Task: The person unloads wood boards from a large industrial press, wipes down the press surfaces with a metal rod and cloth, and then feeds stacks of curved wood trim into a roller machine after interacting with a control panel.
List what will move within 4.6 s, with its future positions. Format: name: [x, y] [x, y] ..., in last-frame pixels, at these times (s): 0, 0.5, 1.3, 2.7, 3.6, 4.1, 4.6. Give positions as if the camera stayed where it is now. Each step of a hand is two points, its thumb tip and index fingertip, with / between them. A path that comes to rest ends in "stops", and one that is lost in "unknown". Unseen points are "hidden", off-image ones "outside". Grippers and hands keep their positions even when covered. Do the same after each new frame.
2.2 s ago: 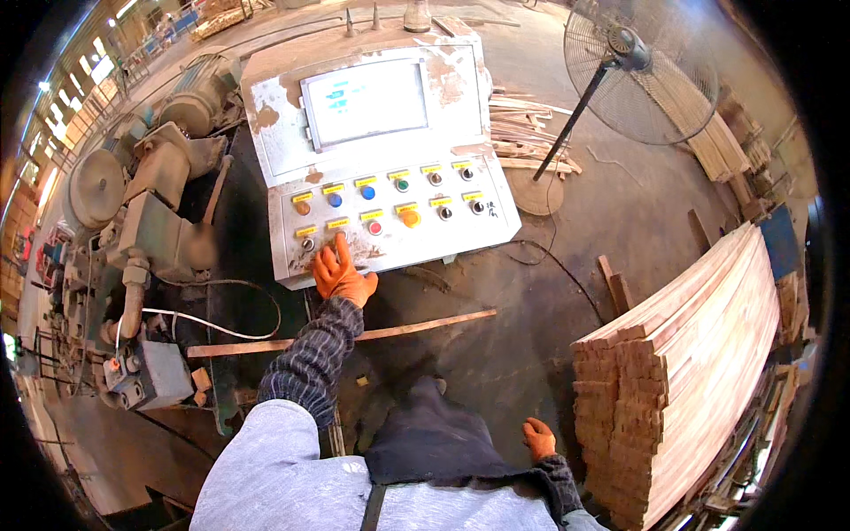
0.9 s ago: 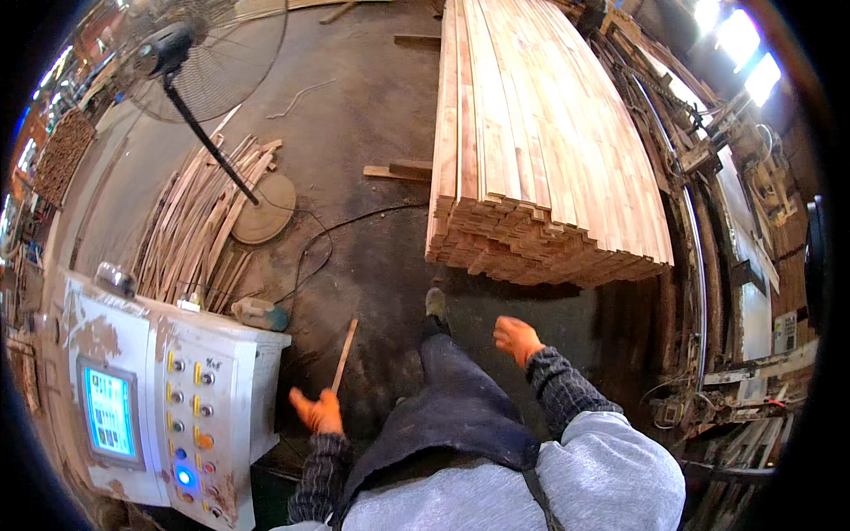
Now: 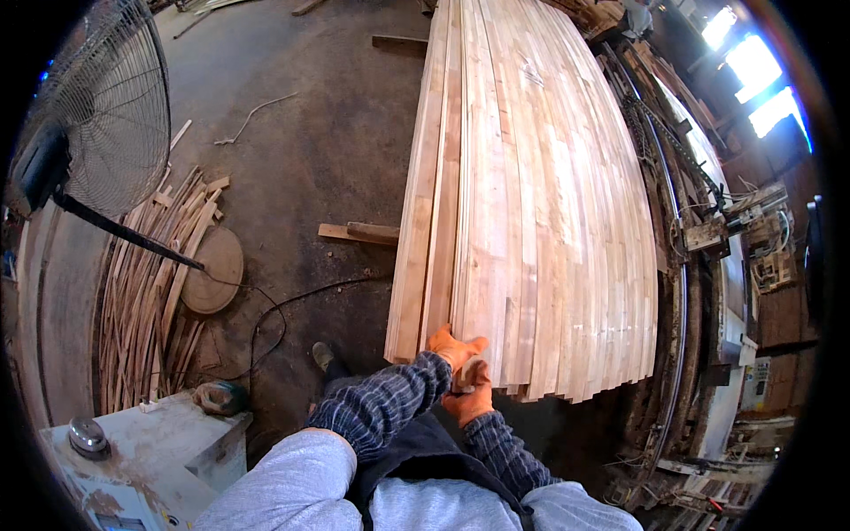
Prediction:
bundle of long pale wood strips: [475, 173] [438, 182] [344, 109] outside outside outside outside
left hand: [482, 342]/[446, 330] [426, 338]/[410, 331] [238, 289]/[237, 283] [299, 40]/[295, 42] [243, 21]/[244, 22] outside outside
right hand: [479, 363]/[465, 363] [473, 373]/[450, 368] [343, 118]/[331, 134] outside outside outside outside

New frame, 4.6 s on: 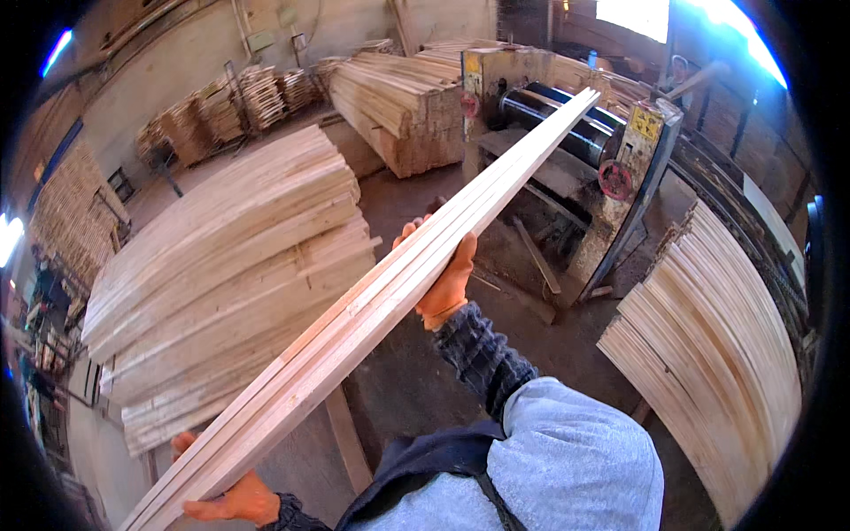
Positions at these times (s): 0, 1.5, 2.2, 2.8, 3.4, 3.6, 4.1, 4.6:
bundle of long pale wood strips: [412, 269] [345, 135] [412, 110] [380, 128] [393, 98] [425, 99] [436, 99] [436, 108]
left hand: [228, 470]/[184, 462] [195, 215]/[177, 213] [257, 172]/[263, 149] [341, 164]/[316, 147] [255, 140]/[251, 139] [279, 141]/[271, 142] [286, 138]/[278, 140] [320, 147]/[309, 149]
right hand: [475, 236]/[419, 220] [399, 129]/[381, 125] [483, 108]/[467, 104] [458, 103]/[438, 98] [468, 98]/[449, 93] [472, 102]/[456, 100] [477, 102]/[461, 102] [491, 109]/[482, 110]

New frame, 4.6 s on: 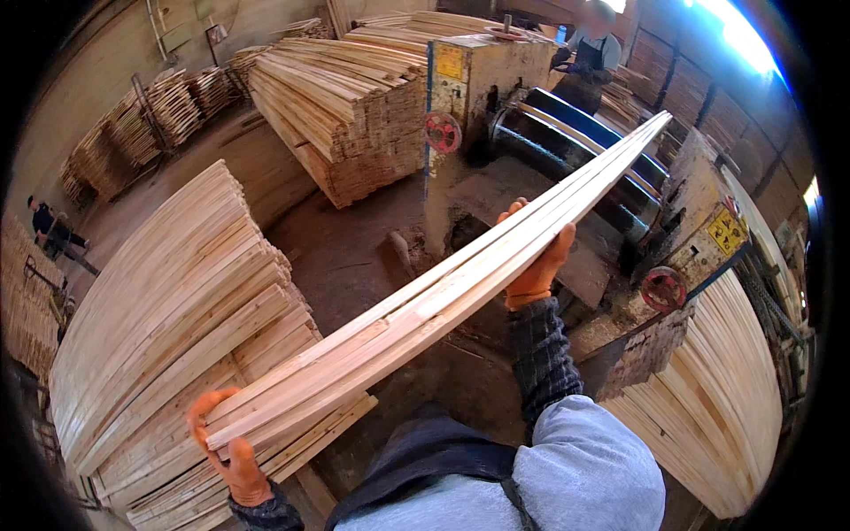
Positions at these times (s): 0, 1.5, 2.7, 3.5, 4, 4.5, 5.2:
bundle of long pale wood strips: [485, 265] [430, 329] [327, 409] [308, 425] [273, 444] [298, 381] [454, 297]
left hand: [238, 443]/[215, 395] [167, 501]/[160, 452] [147, 510]/[132, 459] [171, 508]/[162, 451] [142, 521]/[124, 472] [178, 473]/[178, 409] [193, 465]/[180, 420]
right hand: [578, 232]/[540, 200] [567, 245]/[533, 221] [506, 236]/[544, 234] [463, 248]/[482, 280] [445, 290]/[457, 284] [486, 262]/[478, 214] [533, 270]/[486, 236]

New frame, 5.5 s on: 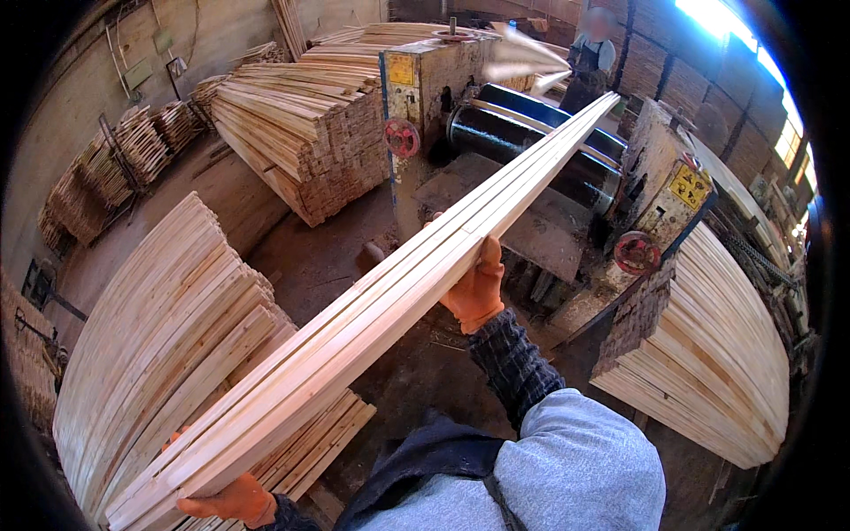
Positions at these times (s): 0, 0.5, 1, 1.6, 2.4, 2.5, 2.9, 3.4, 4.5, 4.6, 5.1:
bundle of long pale wood strips: [428, 268] [434, 263] [439, 267] [439, 269] [441, 266] [440, 265] [447, 259] [488, 224] [502, 192] [500, 239] [751, 201]
bundle of knotty wood strips: [531, 56] [531, 56] [531, 56] [531, 56] [531, 56] [531, 56] [531, 56] [531, 56] [449, 176] [437, 204] [236, 516]
left hand: [208, 449]/[170, 466] [188, 489]/[177, 457] [203, 457]/[185, 437] [209, 452]/[186, 440] [187, 488]/[183, 436] [191, 486]/[184, 435] [192, 495]/[188, 439] [227, 463]/[205, 482] [314, 459]/[279, 446] [345, 437]/[322, 411] [234, 484]/[218, 452]
right hand: [494, 240]/[454, 217] [499, 233]/[462, 212] [502, 236]/[465, 216] [505, 243]/[461, 221] [502, 239]/[465, 221] [503, 240]/[466, 220] [509, 236]/[474, 211] [540, 208]/[503, 186] [494, 163]/[458, 145] [484, 191]/[445, 167] [285, 438]/[251, 392]

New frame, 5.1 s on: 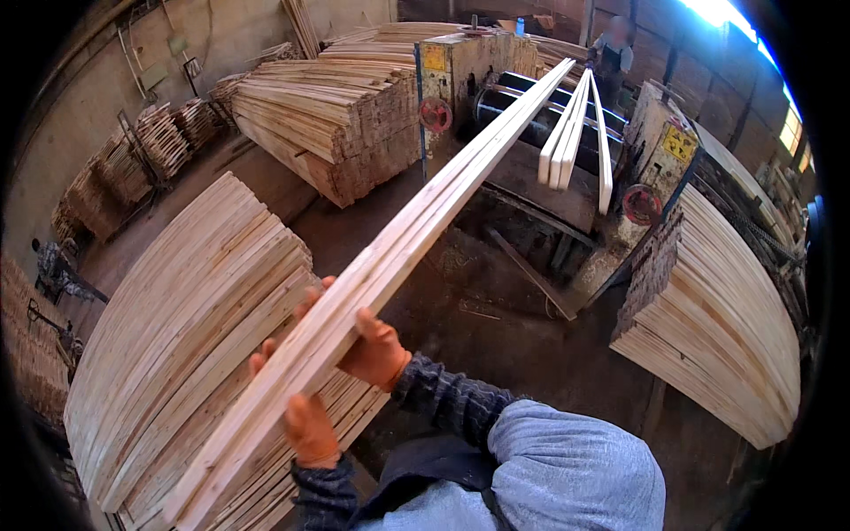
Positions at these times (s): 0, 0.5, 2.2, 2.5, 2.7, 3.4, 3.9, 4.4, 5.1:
bundle of knotty wood strips: [418, 226] [363, 253] [482, 234] [462, 252] [414, 255] [428, 235] [524, 128] [561, 113] [544, 121]
left hand: [297, 394]/[278, 366] outside/[122, 521] [277, 508]/[282, 505] [293, 510]/[256, 500] outside/[201, 528] [151, 507]/[131, 505] [342, 242]/[360, 205] [363, 269]/[359, 255] [386, 226]/[382, 197]
right hand: [375, 306]/[336, 279] [433, 208]/[392, 190] [513, 232]/[473, 226] [485, 263]/[432, 250] [445, 273]/[379, 261] [367, 322]/[326, 279] [479, 164]/[443, 158] [562, 117]/[534, 111] [532, 133]/[501, 125]

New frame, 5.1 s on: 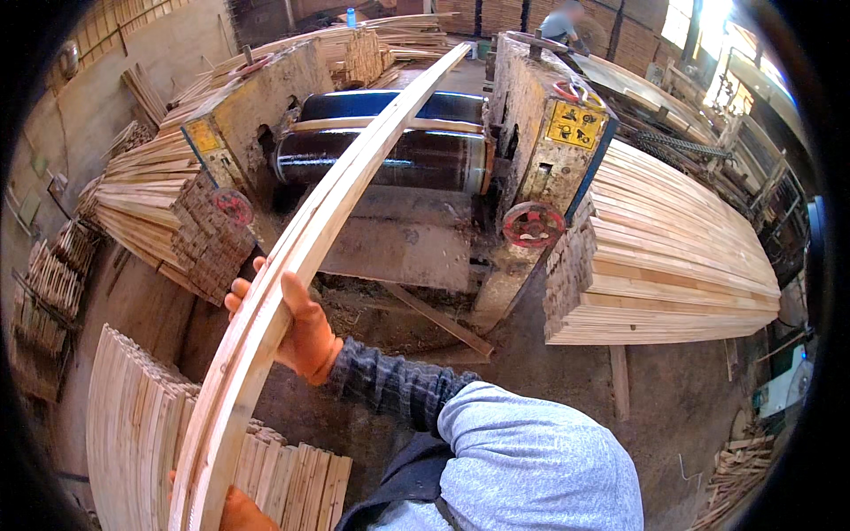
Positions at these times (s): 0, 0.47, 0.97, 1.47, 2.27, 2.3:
bundle of knotty wood strips: [308, 239] [298, 260] [296, 284] [281, 325] [285, 331] [284, 331]
right hand: [295, 274]/[258, 263] [339, 212]/[291, 212] [369, 208]/[310, 208] [388, 192]/[340, 191] [381, 199]/[335, 197] [381, 201]/[334, 198]

